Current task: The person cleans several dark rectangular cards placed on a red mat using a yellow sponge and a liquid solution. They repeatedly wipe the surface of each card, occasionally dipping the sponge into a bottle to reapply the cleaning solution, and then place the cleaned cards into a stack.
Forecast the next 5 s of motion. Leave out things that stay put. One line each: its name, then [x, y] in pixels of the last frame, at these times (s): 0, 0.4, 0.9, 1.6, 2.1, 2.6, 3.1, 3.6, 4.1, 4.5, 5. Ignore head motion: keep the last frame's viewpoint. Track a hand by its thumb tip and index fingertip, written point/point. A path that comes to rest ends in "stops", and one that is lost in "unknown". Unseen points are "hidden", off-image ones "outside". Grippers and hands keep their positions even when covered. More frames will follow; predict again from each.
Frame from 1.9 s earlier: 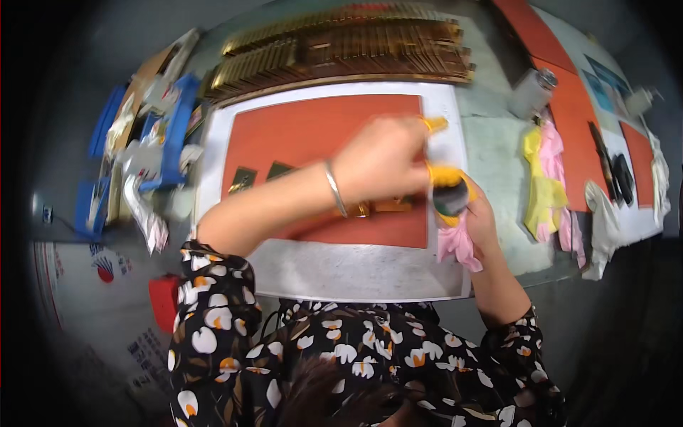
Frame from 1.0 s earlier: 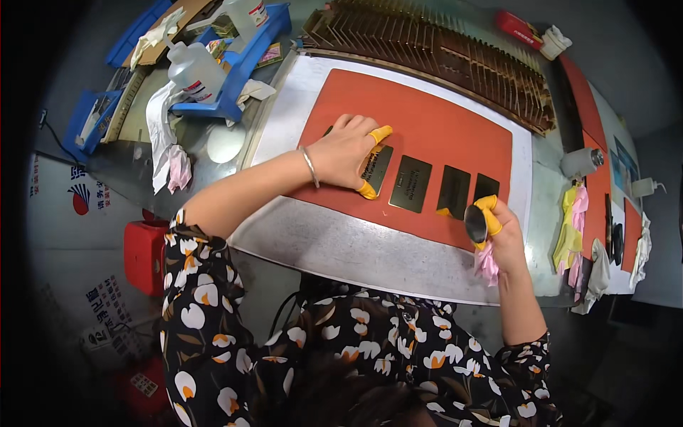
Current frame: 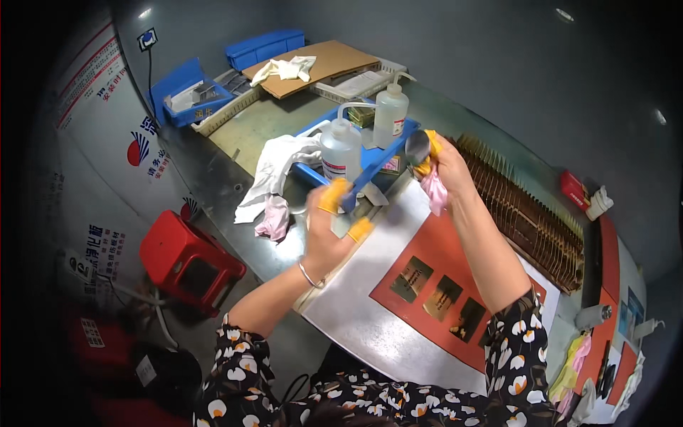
pink cloth wiping pad with dark round face: [425, 163] [385, 136] [388, 134] [401, 140] [421, 272] [419, 262] [428, 265] [434, 272] [446, 285] [434, 298] [442, 309]
clear squeeze bottle with red label: [340, 151] [337, 146] [337, 145] [338, 143] [344, 164] stops
left hand: [365, 229]/[340, 185] [349, 169]/[324, 145] [349, 167]/[327, 151] [348, 168]/[326, 145] [380, 324]/[381, 288] [378, 320]/[382, 287] [375, 320]/[380, 288] unknown
right hand: [422, 136]/[412, 133] [385, 111]/[377, 103] [386, 109]/[378, 99] [402, 110]/[389, 117] [413, 268]/[420, 263] [410, 267]/[411, 264] [420, 271]/[421, 267] [428, 277]/[427, 276] [443, 286]/[443, 282] [436, 294]/[433, 289] [445, 306]/[443, 302]

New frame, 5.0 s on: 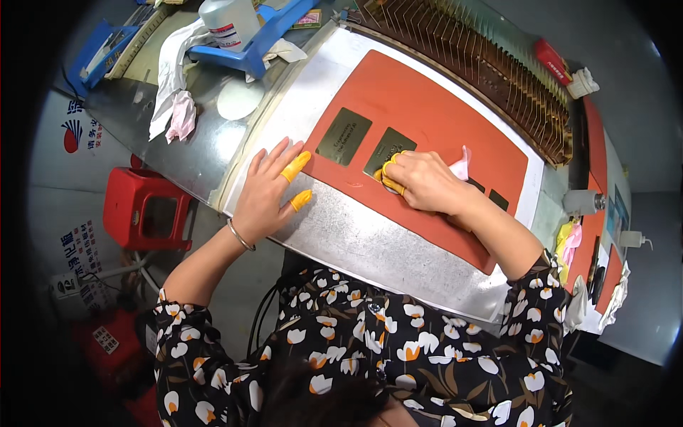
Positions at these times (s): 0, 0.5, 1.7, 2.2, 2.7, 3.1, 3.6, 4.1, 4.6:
pink cloth wiping pad with dark round face: [399, 176] [463, 176] [437, 180] [451, 177] [462, 207] [469, 180] [466, 197] [463, 233] [488, 216]
left hand: [303, 194]/[305, 155] [300, 194]/[303, 155] [398, 250]/[403, 210] [397, 249]/[405, 210] [430, 265]/[443, 228] [428, 267]/[439, 227] [428, 266]/[438, 228] [425, 265]/[439, 226] [451, 277]/[463, 243]
right hand: [403, 172]/[399, 167] [447, 184]/[452, 176] [437, 184]/[433, 180] [441, 186]/[443, 182] [461, 202]/[466, 199] [460, 185]/[463, 181] [464, 201]/[465, 196] [456, 237]/[459, 233] [484, 209]/[487, 208]

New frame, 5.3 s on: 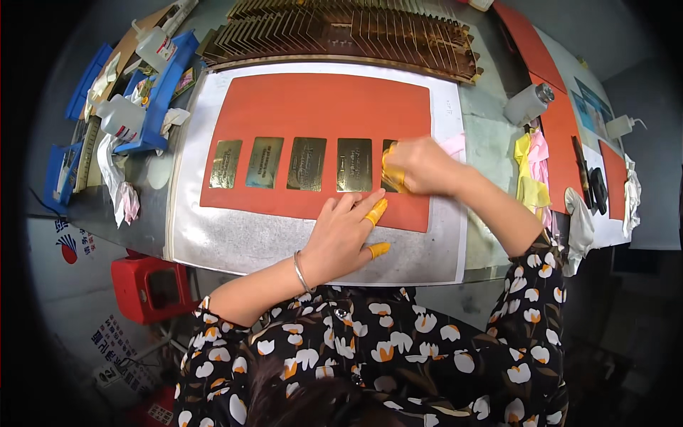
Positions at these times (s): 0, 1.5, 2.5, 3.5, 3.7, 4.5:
pink cloth wiping pad with dark round face: [406, 165] [421, 160] [378, 187] [309, 185] [280, 161] [241, 197]
left hand: [381, 250]/[380, 208] [380, 248]/[381, 205] [343, 242]/[339, 199] [266, 236]/[257, 199] [268, 236]/[258, 199] [223, 228]/[217, 208]
right hand: [397, 174]/[398, 170] [418, 162]/[421, 159] [375, 185]/[372, 181] [298, 195]/[296, 189] [278, 156]/[278, 151] [236, 201]/[238, 194]

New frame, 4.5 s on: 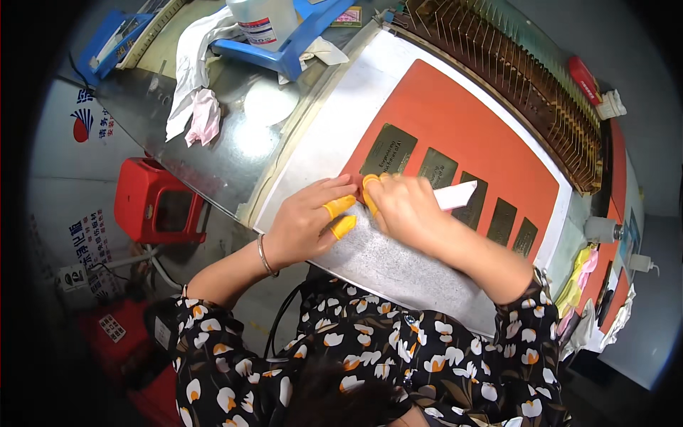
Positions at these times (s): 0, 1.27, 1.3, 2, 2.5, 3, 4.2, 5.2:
pink cloth wiping pad with dark round face: [384, 196] [542, 292] [544, 294] [546, 294] [545, 295] [537, 290] [543, 294] [544, 290]
dark gold metal card: [388, 153] [388, 153] [388, 153] [388, 153] [388, 153] [388, 153] hidden [385, 167]
dark gold metal card: [437, 169] [437, 169] [437, 169] [437, 169] [437, 169] [437, 169] [429, 178] [426, 190]
dark gold metal card: [502, 222] [502, 222] [502, 222] [502, 222] [501, 227] [515, 239] [502, 220] [502, 220]
dark gold metal card: [524, 238] [509, 243] [510, 244] [513, 255] [525, 237] stops
left hand: [349, 220]/[355, 196] [498, 257]/[533, 218] [498, 259]/[530, 217] [499, 265]/[533, 237] [475, 246]/[503, 188] [497, 257]/[523, 203] [404, 202]/[437, 148] [365, 189]/[388, 135]
right hand: [376, 197]/[382, 191] [556, 281]/[553, 281] [557, 283]/[554, 284] [558, 286]/[553, 284] [560, 284]/[554, 285] [554, 275]/[549, 275] [561, 283]/[556, 277] [561, 282]/[559, 273]

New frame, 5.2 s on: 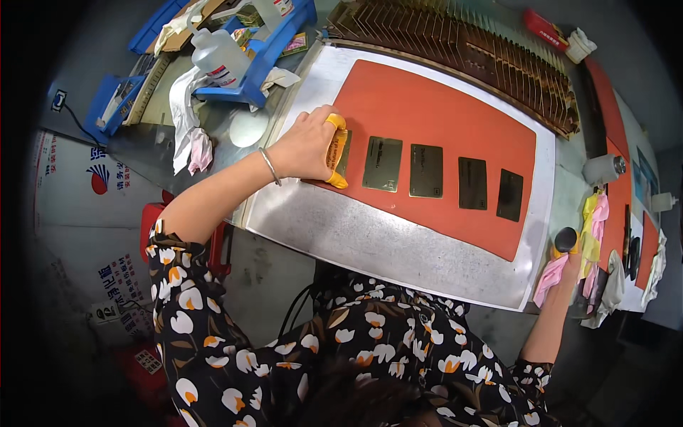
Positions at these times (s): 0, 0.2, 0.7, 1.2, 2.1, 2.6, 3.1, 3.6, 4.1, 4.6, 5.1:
pink cloth wiping pad with dark round face: [560, 253] [561, 251] [497, 164] [273, 14] [253, 15] [271, 21] [357, 130] [344, 158] [357, 182] [408, 160] [388, 137]
dark gold metal card: [341, 155] [338, 168] [333, 150] stops
clear squeeze bottle with red label: [220, 59] [220, 59] [220, 59] [226, 54] [226, 56] [221, 56] [226, 80] stops
left hand: [336, 181]/[344, 129] [338, 182]/[354, 129] [287, 140]/[269, 99] [248, 66]/[217, 62] [245, 66]/[222, 66] [242, 69]/[217, 62] [315, 210]/[310, 173] [310, 207]/[311, 176] [301, 203]/[307, 176] [303, 209]/[307, 182] [347, 227]/[350, 193]
right hand: [576, 240]/[572, 232] [576, 237]/[572, 228] [496, 130]/[483, 132] outside outside outside/[254, 10] [351, 128]/[359, 123] [338, 160]/[338, 155] [352, 176]/[352, 170] [405, 165]/[408, 156] [387, 143]/[385, 139]

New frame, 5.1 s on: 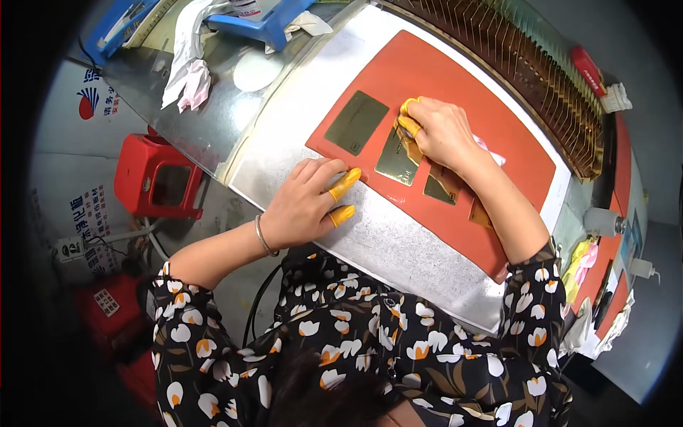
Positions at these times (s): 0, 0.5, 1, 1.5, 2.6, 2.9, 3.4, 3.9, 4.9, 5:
pink cloth wiping pad with dark round face: [413, 123] [418, 128] [435, 184] [408, 175] [456, 169] [357, 138] [352, 157] [385, 127] [440, 177] [448, 156]
left hand: [345, 209]/[358, 173] [343, 210]/[355, 177] [339, 207]/[354, 178] [339, 205]/[353, 177] [332, 202]/[342, 177] [315, 181]/[318, 143] [314, 183]/[316, 148] [309, 182]/[313, 148] [292, 180]/[308, 145] [292, 179]/[309, 145]
right hand: [409, 129]/[408, 124] [404, 144]/[408, 142] [426, 188]/[427, 184] [408, 169]/[410, 166] [444, 169]/[447, 164] [355, 140]/[354, 134] [350, 157]/[350, 151] [376, 134]/[378, 130] [440, 171]/[440, 170] [446, 153]/[445, 152]

